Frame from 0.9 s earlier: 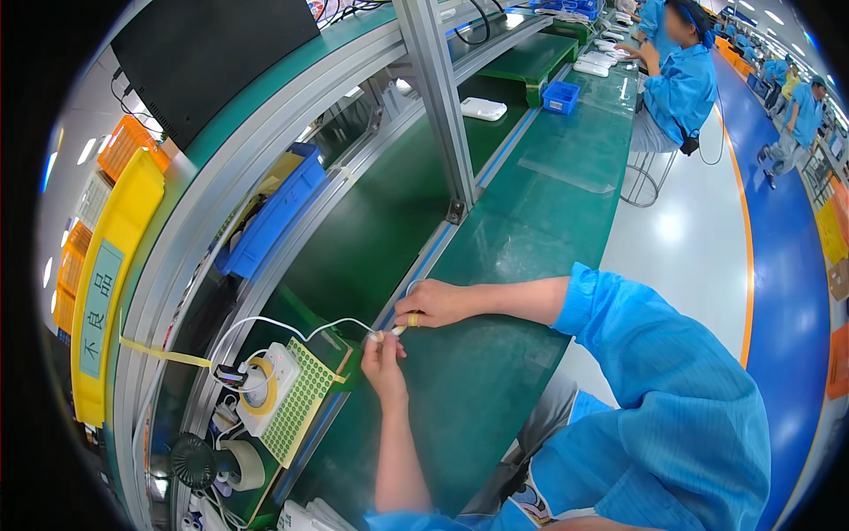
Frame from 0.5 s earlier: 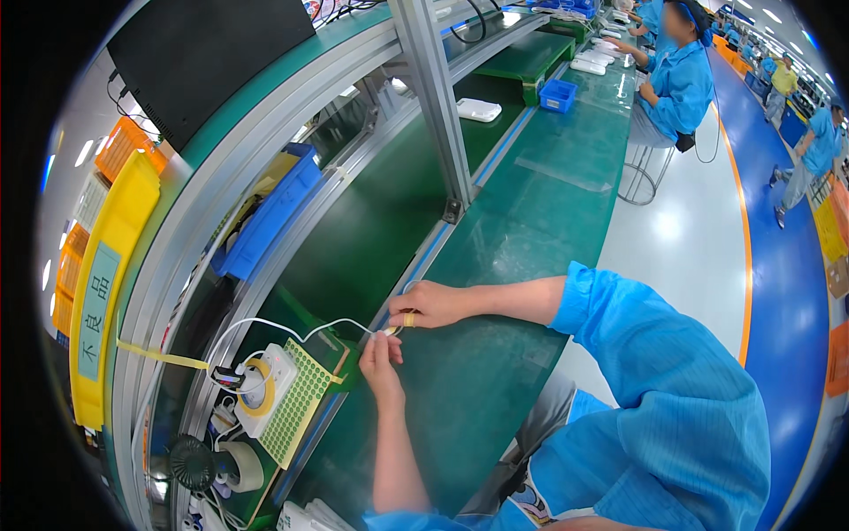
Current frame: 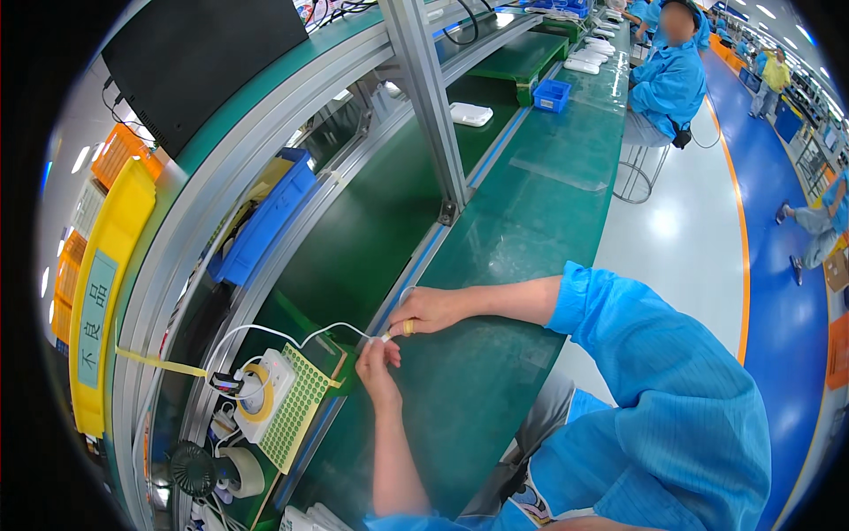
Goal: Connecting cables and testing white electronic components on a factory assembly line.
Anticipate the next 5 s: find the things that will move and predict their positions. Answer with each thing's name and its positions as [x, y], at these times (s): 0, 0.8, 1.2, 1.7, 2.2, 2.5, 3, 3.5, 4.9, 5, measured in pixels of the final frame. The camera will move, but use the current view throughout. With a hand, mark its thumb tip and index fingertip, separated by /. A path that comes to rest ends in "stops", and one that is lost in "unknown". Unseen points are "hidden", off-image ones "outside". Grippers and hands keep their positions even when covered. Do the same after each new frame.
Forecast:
left hand: [373, 338]/[391, 346] [370, 337]/[393, 346] [374, 337]/[397, 347] [386, 337]/[405, 347] stops

